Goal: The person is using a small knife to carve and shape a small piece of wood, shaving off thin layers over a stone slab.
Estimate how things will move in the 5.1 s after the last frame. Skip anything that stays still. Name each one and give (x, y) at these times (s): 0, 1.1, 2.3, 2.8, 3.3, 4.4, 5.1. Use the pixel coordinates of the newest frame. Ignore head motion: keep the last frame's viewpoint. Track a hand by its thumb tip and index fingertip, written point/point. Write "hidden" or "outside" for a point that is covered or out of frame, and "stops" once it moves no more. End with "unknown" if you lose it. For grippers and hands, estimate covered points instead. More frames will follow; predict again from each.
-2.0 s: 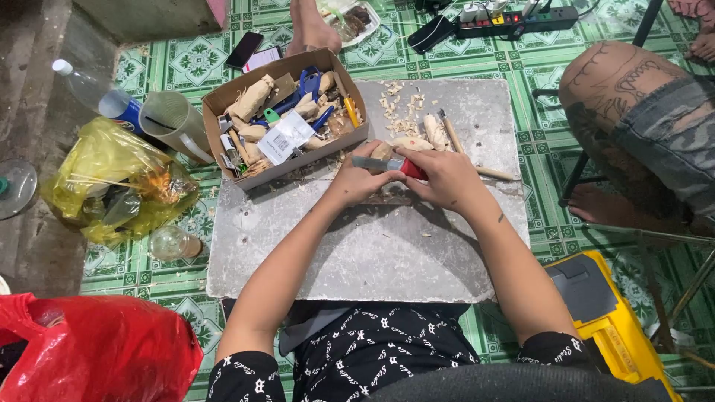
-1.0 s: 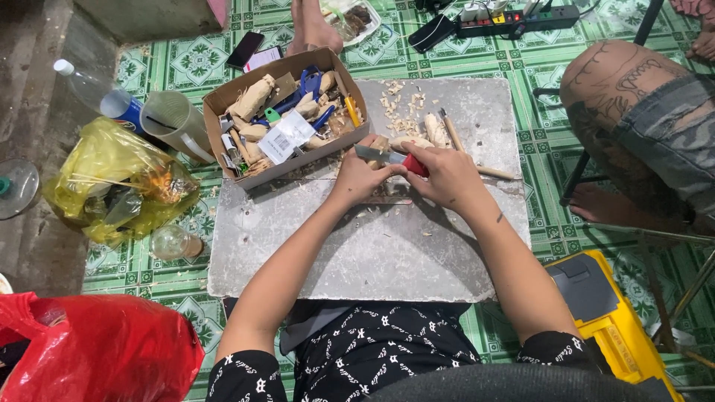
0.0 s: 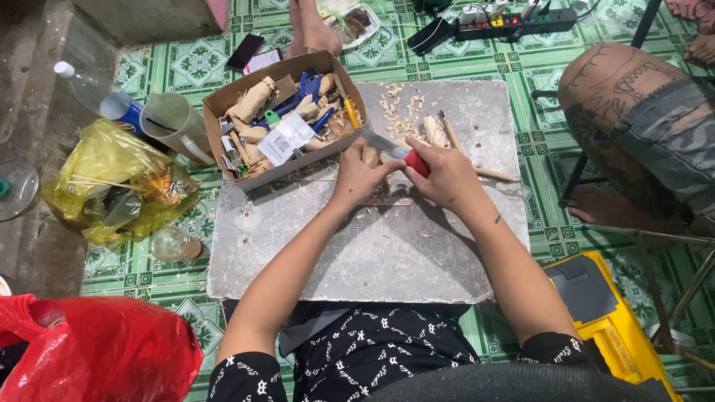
left hand: (405, 161)/(383, 149) (405, 174)/(395, 159) (406, 173)/(388, 162) (407, 170)/(387, 161) (405, 164)/(383, 156) (407, 172)/(392, 164) (408, 174)/(385, 173)
right hand: (411, 171)/(405, 139) (407, 182)/(398, 153) (405, 179)/(399, 149) (409, 178)/(403, 146) (409, 169)/(407, 139) (410, 182)/(399, 149) (405, 179)/(398, 151)

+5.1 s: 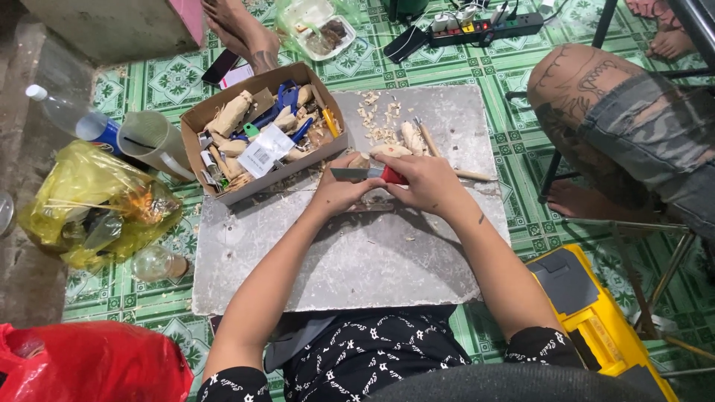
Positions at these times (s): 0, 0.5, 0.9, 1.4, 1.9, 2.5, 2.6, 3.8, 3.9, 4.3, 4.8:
red-handled knife: (374, 173) (375, 169) (377, 162) (380, 158) (380, 165) (380, 162) (381, 163) (383, 160) (384, 160) (382, 156) (386, 150)
small carved wood piece: (356, 166) (354, 162) (350, 162) (349, 160) (357, 162) (361, 154) stops
left hand: (387, 181)/(365, 181) (388, 177)/(367, 174) (389, 170)/(365, 171) (384, 165)/(362, 165) (385, 169)/(373, 152) (388, 170)/(374, 162) (388, 171)/(374, 159) (389, 169)/(373, 163) (390, 169)/(372, 164) (389, 167)/(368, 163) (385, 162)/(371, 143)
right hand: (385, 185)/(376, 158) (384, 183)/(376, 155) (387, 178)/(381, 148) (390, 174)/(388, 143) (389, 183)/(382, 154) (393, 180)/(386, 151) (393, 180)/(387, 151) (394, 178)/(387, 148) (392, 178)/(385, 146) (394, 173)/(387, 144) (391, 167)/(389, 135)

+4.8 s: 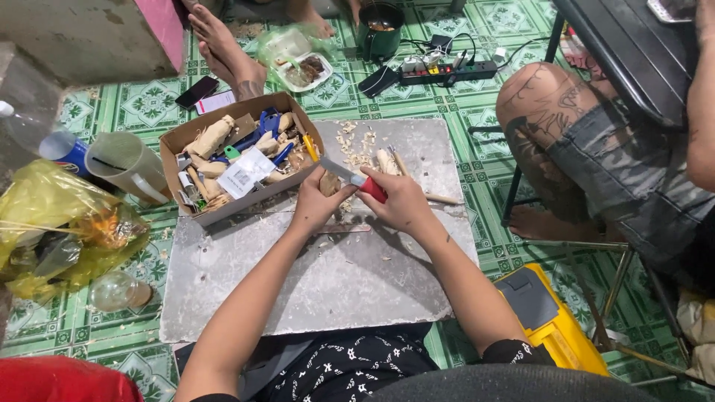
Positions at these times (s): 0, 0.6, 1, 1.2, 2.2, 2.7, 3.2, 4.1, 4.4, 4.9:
left hand: (355, 190)/(341, 173) (361, 200)/(349, 185) (360, 200)/(346, 188) (360, 199)/(342, 190) (358, 183)/(337, 186) (349, 177)/(343, 178) (344, 173)/(338, 186) (365, 200)/(347, 194) (365, 201)/(345, 197) (365, 194)/(339, 195)
right hand: (361, 195)/(359, 166) (362, 205)/(354, 177) (364, 206)/(355, 178) (365, 205)/(354, 179) (362, 192)/(361, 161) (364, 189)/(364, 161) (363, 194)/(359, 166) (363, 205)/(355, 179) (365, 206)/(356, 177) (366, 202)/(358, 174)

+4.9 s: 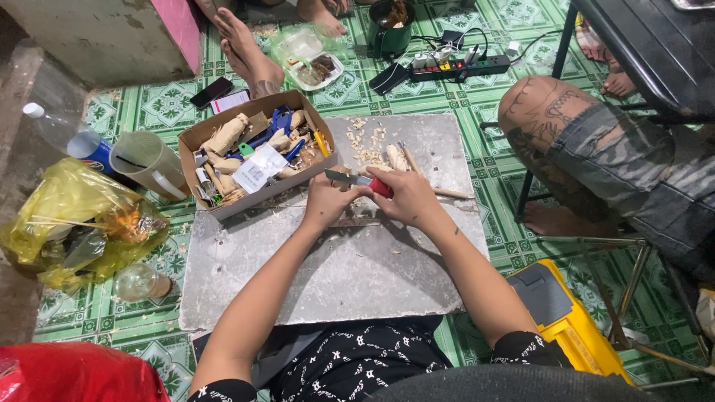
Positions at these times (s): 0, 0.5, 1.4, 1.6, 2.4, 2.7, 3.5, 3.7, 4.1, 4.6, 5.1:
left hand: (373, 189)/(348, 190) (364, 184)/(343, 184) (369, 195)/(356, 182) (372, 191)/(359, 182) (371, 190)/(357, 181) (371, 188)/(357, 179) (366, 192)/(357, 178) (368, 194)/(354, 189) (373, 190)/(355, 187) (361, 175)/(341, 182) (365, 192)/(352, 194)
right hand: (374, 197)/(367, 170) (366, 193)/(363, 162) (370, 201)/(360, 173) (370, 201)/(361, 173) (372, 199)/(364, 171) (372, 199)/(364, 170) (367, 201)/(358, 173) (371, 201)/(361, 174) (370, 197)/(363, 170) (368, 184)/(370, 155) (364, 200)/(358, 173)

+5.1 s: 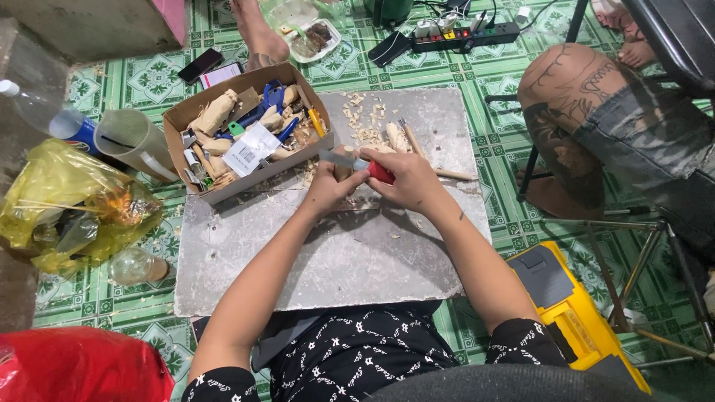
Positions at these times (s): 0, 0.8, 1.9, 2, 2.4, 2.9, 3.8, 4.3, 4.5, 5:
small carved wood piece: (343, 166) (330, 156) (341, 165) (340, 163) (334, 162) (333, 161) (343, 164) (339, 162) (336, 161) (325, 156)
left hand: (369, 171)/(355, 174) (362, 155)/(339, 163) (370, 179)/(354, 171) (370, 177)/(352, 172) (371, 168)/(347, 168) (362, 167)/(348, 156) (369, 179)/(351, 172) (371, 173)/(352, 168) (368, 171)/(345, 168) (353, 153)/(335, 152)
right hand: (368, 180)/(361, 151) (368, 169)/(367, 135) (370, 185)/(358, 156) (372, 183)/(360, 154) (370, 175)/(363, 144) (366, 176)/(362, 145) (372, 185)/(358, 155) (372, 183)/(361, 154) (372, 180)/(364, 150) (367, 168)/(365, 135)

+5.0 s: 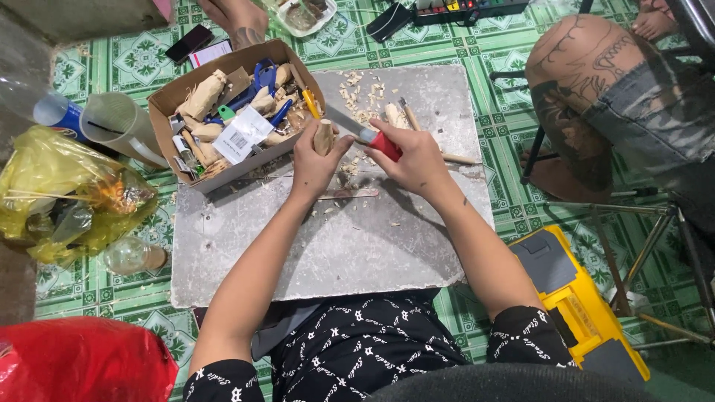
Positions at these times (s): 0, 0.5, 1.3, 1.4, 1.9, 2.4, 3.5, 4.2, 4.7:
red-handled knife: (365, 134) (357, 152) (359, 152) (359, 150) (364, 137) (365, 140) (373, 130) (358, 155) (359, 152)
small carved wood piece: (324, 138) (336, 143) (341, 145) (340, 143) (331, 141) (330, 143) (330, 143) (344, 148) (339, 150)
left hand: (354, 135)/(335, 134) (359, 157)/(353, 138) (370, 160)/(354, 149) (372, 158)/(354, 147) (371, 145)/(344, 141) (362, 143)/(346, 132) (363, 144)/(340, 151) (360, 162)/(356, 156) (353, 163)/(350, 168)
right hand: (369, 152)/(367, 116) (363, 169)/(355, 138) (371, 166)/(363, 137) (373, 166)/(363, 135) (367, 154)/(369, 127) (371, 157)/(367, 125) (377, 150)/(374, 118) (367, 169)/(359, 139) (367, 166)/(358, 137)

